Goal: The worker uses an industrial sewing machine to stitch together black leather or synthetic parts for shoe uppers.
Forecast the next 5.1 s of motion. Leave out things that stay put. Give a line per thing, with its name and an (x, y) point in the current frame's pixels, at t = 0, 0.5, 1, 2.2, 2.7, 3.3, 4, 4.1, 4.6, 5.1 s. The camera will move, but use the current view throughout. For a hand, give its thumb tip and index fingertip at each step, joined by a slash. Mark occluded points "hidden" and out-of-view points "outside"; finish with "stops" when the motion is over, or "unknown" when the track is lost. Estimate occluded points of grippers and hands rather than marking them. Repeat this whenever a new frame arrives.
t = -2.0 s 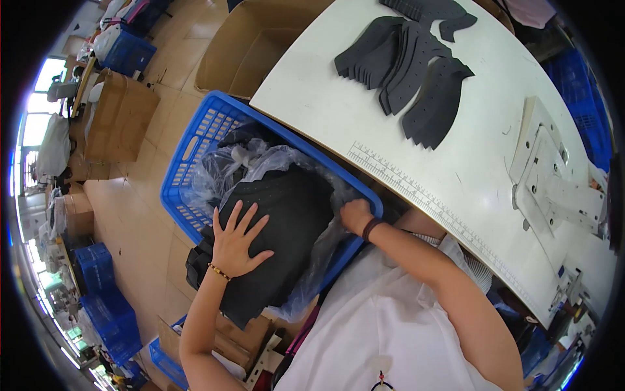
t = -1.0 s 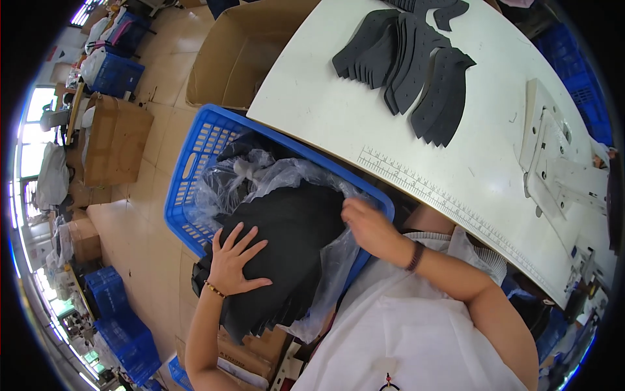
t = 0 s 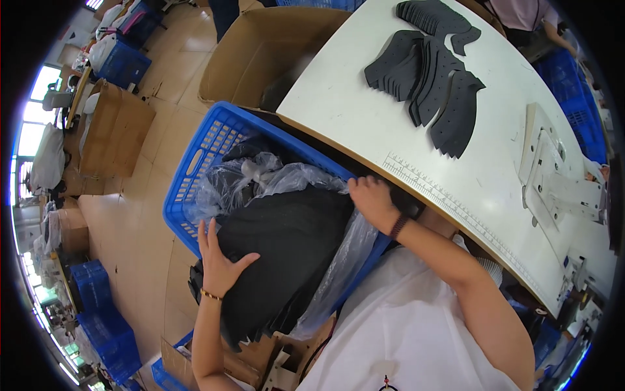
stack of black leather panels: (278, 259) (279, 273) (276, 280) (264, 335) (263, 312) (241, 309) (264, 291) (267, 288) (270, 285) (288, 287)
clear plastic bag: (347, 239) (295, 189) (274, 194) (272, 255) (251, 281) (289, 222) (296, 207) (303, 199) (299, 200) (287, 233)
left hand: (258, 254)/(224, 222) (273, 266)/(259, 229) (260, 292)/(238, 247) (192, 307)/(191, 304) (243, 315)/(260, 296) (294, 317)/(266, 290) (292, 310)/(281, 299) (288, 302)/(278, 290) (253, 309)/(245, 297) (246, 292)/(252, 293)
right hand: (359, 191)/(358, 189) (338, 197)/(342, 199) (323, 206)/(326, 212) (305, 329)/(279, 326) (313, 337)/(296, 321) (279, 317)/(256, 298) (309, 322)/(279, 300) (310, 318)/(282, 298) (307, 314)/(281, 298) (332, 206)/(338, 180)

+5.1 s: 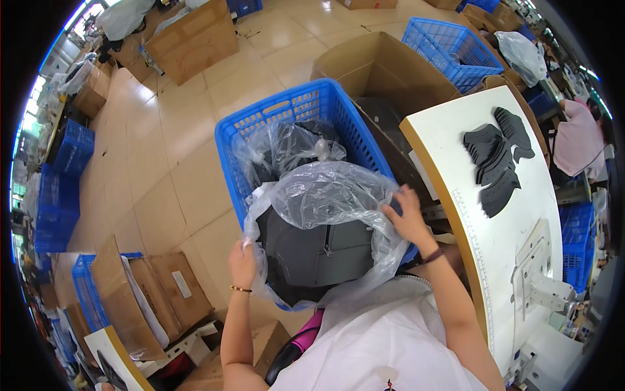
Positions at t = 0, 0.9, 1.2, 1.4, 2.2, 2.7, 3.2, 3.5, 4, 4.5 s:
stack of black leather panels: (317, 249) (227, 145) (259, 144) (275, 117) (293, 101) (293, 101) hidden hidden hidden hidden
clear plastic bag: (327, 210) (269, 106) (273, 115) (285, 111) (299, 99) (251, 104) hidden hidden hidden hidden
left hand: (247, 243)/(248, 248) (113, 156)/(119, 146) (167, 134)/(164, 126) (303, 226)/(296, 169) (233, 143)/(213, 120) (249, 108)/(250, 102) (408, 208)/(418, 185) (457, 334)/(460, 333) (442, 369)/(449, 361) (429, 378)/(432, 370)
right hand: (380, 209)/(393, 194) outside (329, 39)/(334, 41) (329, 56)/(329, 55) (357, 208)/(356, 180) (439, 311)/(440, 290) (476, 366)/(482, 357) outside outside outside

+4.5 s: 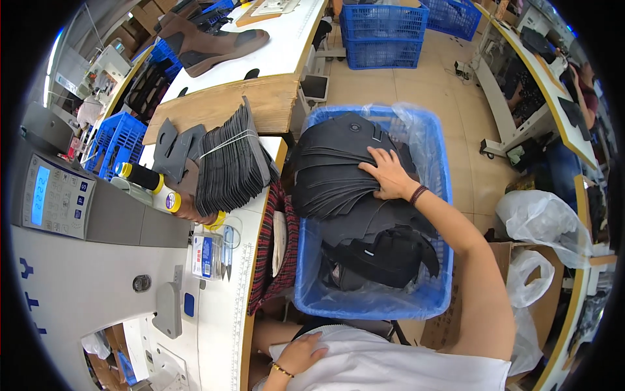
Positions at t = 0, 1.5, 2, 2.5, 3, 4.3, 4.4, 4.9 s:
large stack of black shoe uppers: (347, 171) (364, 240) (375, 266) (386, 256) (371, 251) (365, 260) stops
small stack of black shoe uppers: hidden hidden (389, 186) (389, 186) (389, 186) (389, 186) (389, 186) (377, 198)
left hand: (327, 352)/(321, 334) (316, 301)/(353, 271) (296, 338)/(303, 328) (294, 335)/(298, 326) (340, 313)/(343, 303) (393, 266)/(370, 234) (392, 266)/(369, 239) (395, 265)/(375, 241)
right hand: (379, 194)/(363, 161) (457, 292)/(470, 279) (361, 253)/(375, 227) (392, 261)/(419, 223) (372, 236)/(387, 221) (393, 204)/(391, 202) (399, 172)/(414, 155) (400, 206)/(402, 182)

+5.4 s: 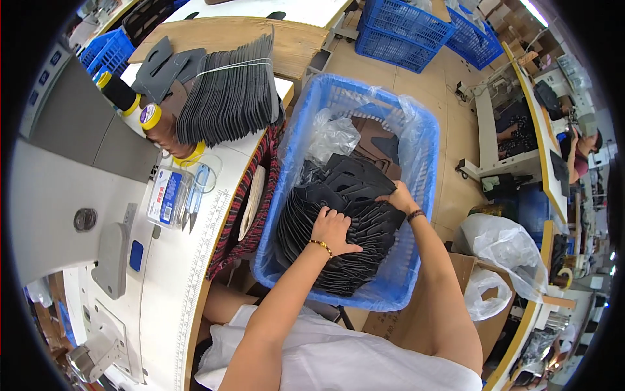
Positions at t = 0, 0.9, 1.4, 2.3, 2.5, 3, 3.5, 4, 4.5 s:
large stack of black shoe uppers: (332, 242) (339, 245) (289, 236) (289, 236) (289, 236) (289, 236) (356, 235) (355, 233) (353, 251)
small stack of black shoe uppers: (356, 181) (366, 153) (382, 261) (434, 259) (392, 254) (233, 277) (163, 204) (172, 223) (162, 282)
left hand: (363, 250)/(344, 225) (361, 246)/(346, 225) (295, 233)/(336, 231) (427, 331)/(495, 242) (400, 307)/(445, 205) (190, 385)/(88, 276) (109, 371)/(51, 299) (134, 388)/(66, 310) outside/(76, 336)
right hand: (379, 203)/(381, 187) (444, 141)/(430, 129) (439, 279)/(433, 277) (469, 257)/(463, 216) (434, 272)/(443, 226) (301, 255)/(321, 210) (305, 253)/(315, 224) (301, 240)/(314, 215) (334, 206)/(340, 205)

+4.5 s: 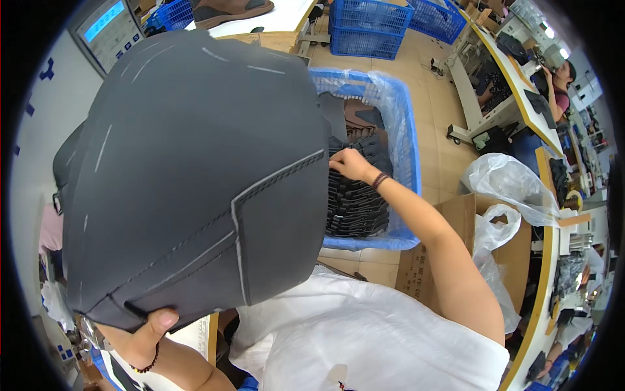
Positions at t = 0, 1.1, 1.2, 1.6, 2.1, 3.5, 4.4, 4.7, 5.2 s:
large stack of black shoe uppers: (352, 194) (327, 151) stops
small stack of black shoe uppers: (195, 181) (328, 211) (327, 210) (324, 206) (269, 257) hidden hidden hidden hidden
black shoe upper with round emblem: hidden (329, 202) (329, 200) (319, 196) (287, 210) (178, 292) (150, 340) (144, 343) (137, 348)
curved black eyelet strip: hidden hidden hidden hidden (126, 370) (126, 370) (132, 352) (138, 370) outside
left hand: (159, 313)/(97, 262) (334, 242)/(357, 215) (342, 230)/(364, 215) (339, 224)/(353, 209) (263, 343)/(253, 324) (127, 374)/(122, 389) (131, 349)/(128, 351) (121, 362)/(120, 360) (131, 366)/(123, 371)
right hand: (329, 165)/(334, 165) (376, 181)/(379, 164) (347, 173)/(351, 150) (330, 165)/(336, 152) (291, 71)/(281, 79) (144, 269)/(141, 253) (115, 309)/(105, 293) (109, 317)/(98, 305) (117, 326)/(101, 319)

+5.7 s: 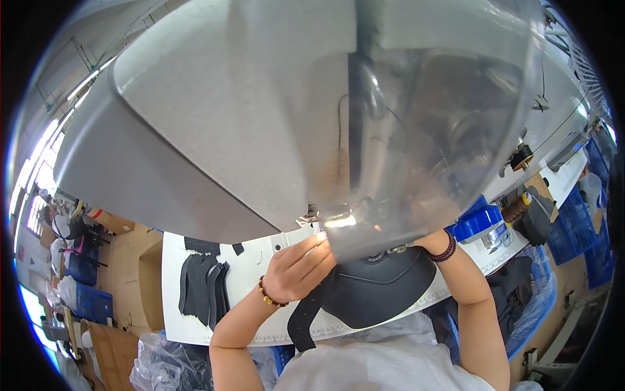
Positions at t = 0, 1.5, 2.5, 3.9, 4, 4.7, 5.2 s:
black shoe upper with round emblem: (376, 283) (380, 281) (381, 278) (381, 277) (381, 275) (369, 268) (367, 262)
curved black eyelet strip: (307, 305) (313, 300) (314, 297) (321, 298) (322, 297) (325, 278) (332, 270)
left hand: (327, 259)/(334, 252) (320, 249)/(333, 239) (321, 262)/(326, 240) (319, 281)/(328, 273) (319, 280)/(328, 273) (316, 260)/(326, 247) (322, 262)/(329, 241)
right hand: (369, 241)/(362, 215) (367, 220)/(354, 206) (367, 207)/(358, 188) (374, 306)/(356, 292) (376, 305)/(357, 291) (383, 270)/(360, 259) (383, 255)/(360, 249)

